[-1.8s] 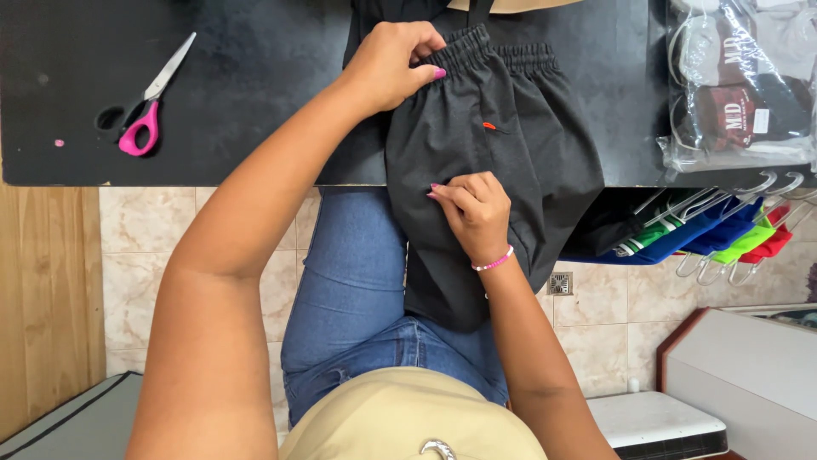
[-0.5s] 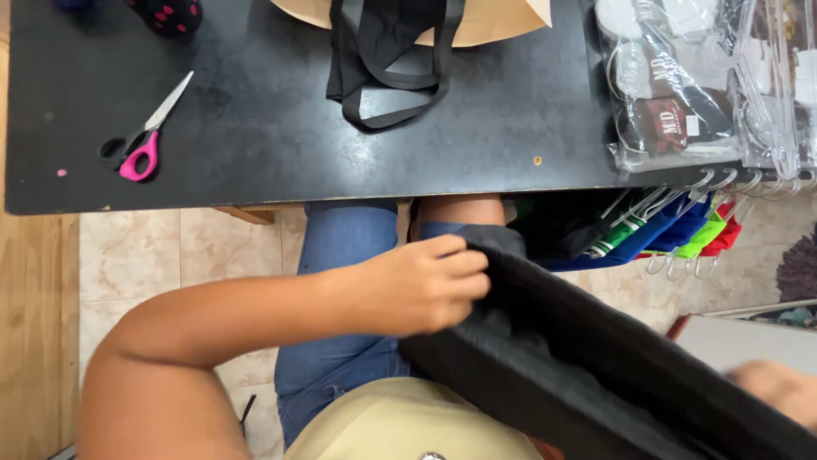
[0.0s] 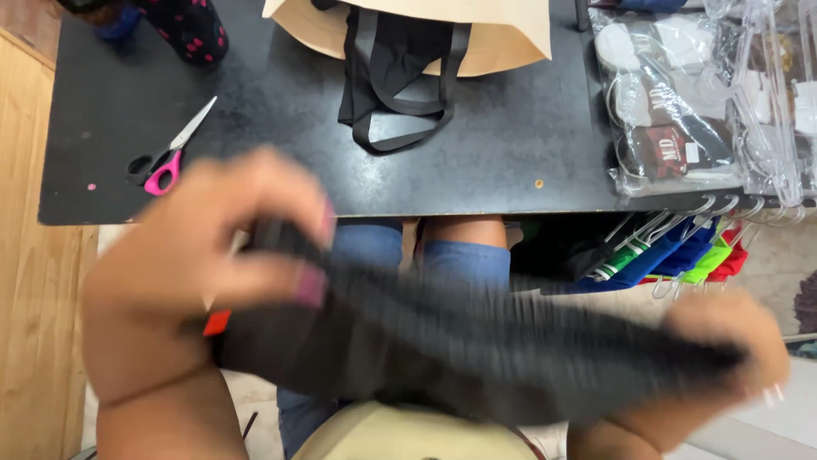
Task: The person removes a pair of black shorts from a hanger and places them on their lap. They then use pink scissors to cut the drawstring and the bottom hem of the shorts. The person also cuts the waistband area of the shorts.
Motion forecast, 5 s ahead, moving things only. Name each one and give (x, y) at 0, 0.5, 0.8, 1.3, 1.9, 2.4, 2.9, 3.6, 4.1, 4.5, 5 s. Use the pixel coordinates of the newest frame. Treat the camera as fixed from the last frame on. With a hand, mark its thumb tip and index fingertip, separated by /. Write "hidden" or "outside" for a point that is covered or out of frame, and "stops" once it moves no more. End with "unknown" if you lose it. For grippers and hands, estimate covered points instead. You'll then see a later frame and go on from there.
black Adidas shorts: (466, 339) (443, 201) (429, 114) (432, 124) (430, 116) (422, 105) (423, 107) (427, 112) (422, 102) (427, 107) (426, 111)
right hand: (683, 341)/(689, 341) (604, 160)/(602, 148) (578, 248)/(582, 243) (565, 248)/(580, 222) (424, 196)/(447, 156) (450, 159)/(442, 173) (445, 150)/(452, 176) (442, 143)/(460, 163) (442, 140)/(447, 166) (441, 143)/(451, 169) (436, 143)/(439, 165)

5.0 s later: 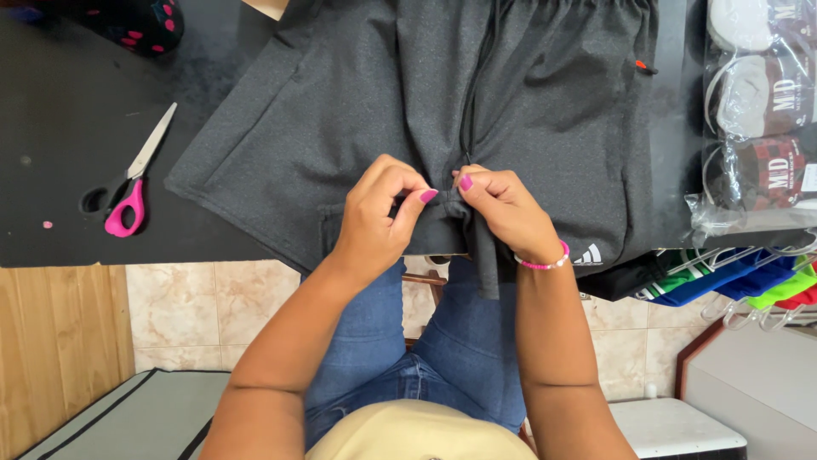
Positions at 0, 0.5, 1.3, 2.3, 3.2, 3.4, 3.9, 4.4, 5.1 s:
black Adidas shorts: (449, 124) (454, 120) (456, 118) (456, 117) (465, 105) (465, 105) (465, 105) (454, 115) (453, 115)
pink and black scissors: (134, 178) (134, 178) (135, 175) (370, 224) (67, 194) (83, 189) (59, 211) stops
left hand: (431, 184)/(425, 191) (424, 168)/(418, 174) (122, 218)/(97, 204) (339, 260)/(306, 240) (88, 223)/(53, 225) (98, 220)/(68, 223) (122, 235)/(118, 231) (320, 214)/(315, 198) (268, 187)/(275, 195)
right hand: (459, 179)/(461, 206) (444, 186)/(450, 184) (467, 169)/(471, 177) (457, 178)/(463, 178) (255, 74)/(261, 78) (222, 17)/outside (327, 178)/(321, 157) (343, 214)/(343, 208) (330, 220)/(326, 213)

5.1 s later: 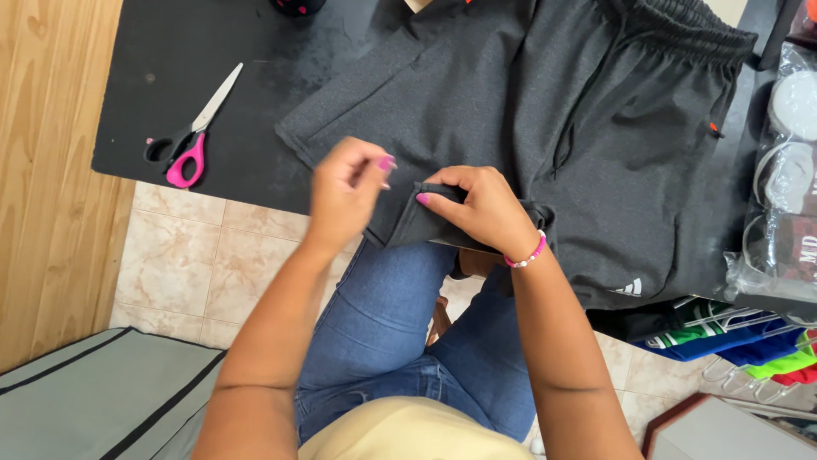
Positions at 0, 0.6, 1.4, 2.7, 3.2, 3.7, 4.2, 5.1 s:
pink and black scissors: (197, 129) (197, 129) (197, 129) (199, 128) (198, 139) (388, 271) (416, 242) (382, 244)
left hand: (380, 153)/(384, 162) (394, 184)/(399, 169) (417, 167)/(414, 172) (182, 159)/(161, 132) (182, 179)/(165, 164) (396, 312)/(392, 344) (434, 266)/(432, 310) (407, 282)/(394, 306)
right hand: (424, 197)/(420, 190) (451, 155)/(461, 182) (451, 154)/(460, 173) (414, 166)/(418, 170) (428, 160)/(430, 170) (433, 163)/(429, 166) (433, 163)/(431, 163) (440, 148)/(438, 150)

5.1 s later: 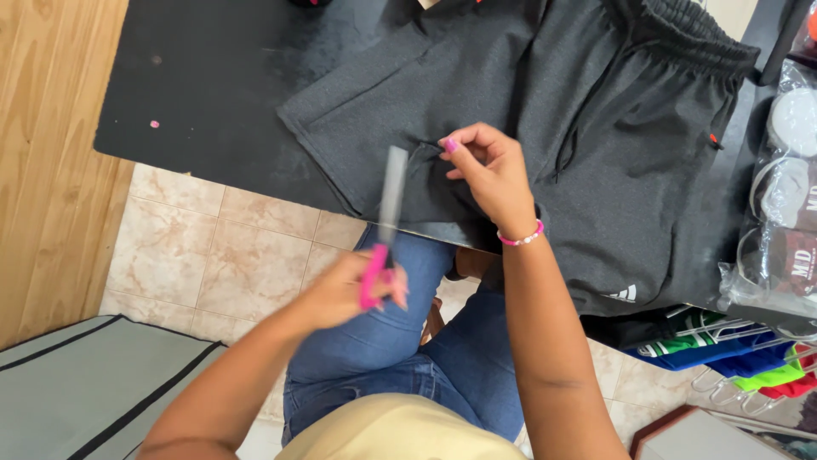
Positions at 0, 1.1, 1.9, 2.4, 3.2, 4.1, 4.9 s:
black Adidas shorts: (536, 138) (517, 140) (520, 144) stops
pink and black scissors: (386, 236) (171, 117) (171, 117) (171, 117) (171, 117) (182, 116) (352, 219)
left hand: (409, 276)/(394, 300) (374, 205)/(379, 185) (391, 205)/(383, 209) (396, 204)/(386, 207) (409, 204)/(398, 210) (169, 158)/(150, 144) (372, 275)/(385, 268)
right hand: (446, 144)/(444, 146) (433, 196)/(425, 182) (440, 200)/(444, 209) (415, 203)/(402, 193) (419, 221)/(423, 210) (450, 223)/(451, 227) (426, 219)/(430, 221)

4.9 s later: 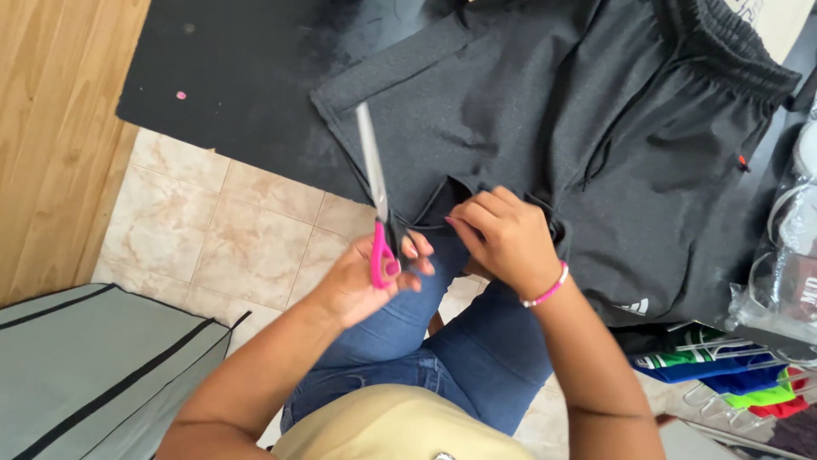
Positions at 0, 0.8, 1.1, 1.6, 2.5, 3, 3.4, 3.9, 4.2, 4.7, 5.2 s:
black Adidas shorts: (557, 151) (557, 151) (555, 150) (554, 149) (591, 131) (564, 146) (565, 146) (577, 145) (579, 144) (590, 147) (588, 144)
pink and black scissors: (382, 211) (437, 294) (436, 287) (431, 305) (227, 96) (229, 89) stops
left hand: (396, 268)/(408, 262) (439, 326)/(430, 365) (441, 313)/(437, 356) (435, 349)/(424, 369) (212, 130)/(206, 109) (321, 114)/(336, 105) (328, 74)/(340, 76) (362, 48)/(351, 75) (374, 70)/(380, 92) (424, 135)/(426, 148) (429, 141)/(436, 151)
right hand: (453, 216)/(456, 218) (476, 224)/(475, 227) (474, 224)/(474, 229) (476, 224)/(474, 227) (423, 43)/(428, 41) (448, 216)/(458, 190) (501, 225)/(500, 230) (584, 200)/(566, 191) (570, 203)/(553, 185) (440, 171)/(467, 125) (436, 156)/(448, 142)

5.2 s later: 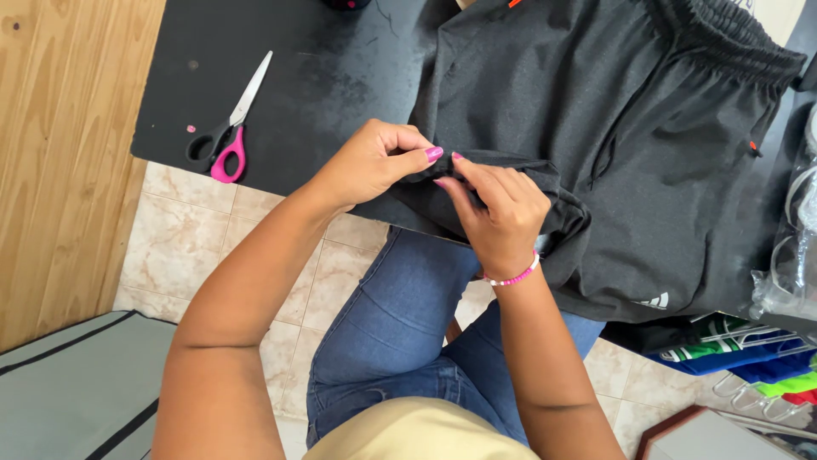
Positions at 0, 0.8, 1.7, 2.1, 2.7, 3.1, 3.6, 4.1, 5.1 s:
black Adidas shorts: (594, 147) (590, 152) (590, 152) (592, 153) (596, 149) (592, 149) (564, 154) (564, 154) (587, 142)
pink and black scissors: (236, 121) (234, 121) (236, 136) (388, 273) (413, 242) (411, 248) (205, 150) (217, 141) (217, 141)
left hand: (435, 157)/(442, 165) (211, 129)/(203, 109) (211, 178)/(202, 172) (384, 304)/(350, 300) (410, 276)/(361, 276) (399, 285)/(354, 280) (197, 180)/(164, 172) (292, 155)/(303, 145) (321, 133)/(327, 125)
right hand: (442, 171)/(454, 157) (469, 205)/(465, 209) (473, 206)/(470, 209) (475, 206)/(470, 205) (472, 211)/(469, 209) (474, 212)/(472, 209) (370, 59)/(343, 32) (522, 65)/(519, 76) (509, 247)/(524, 240)

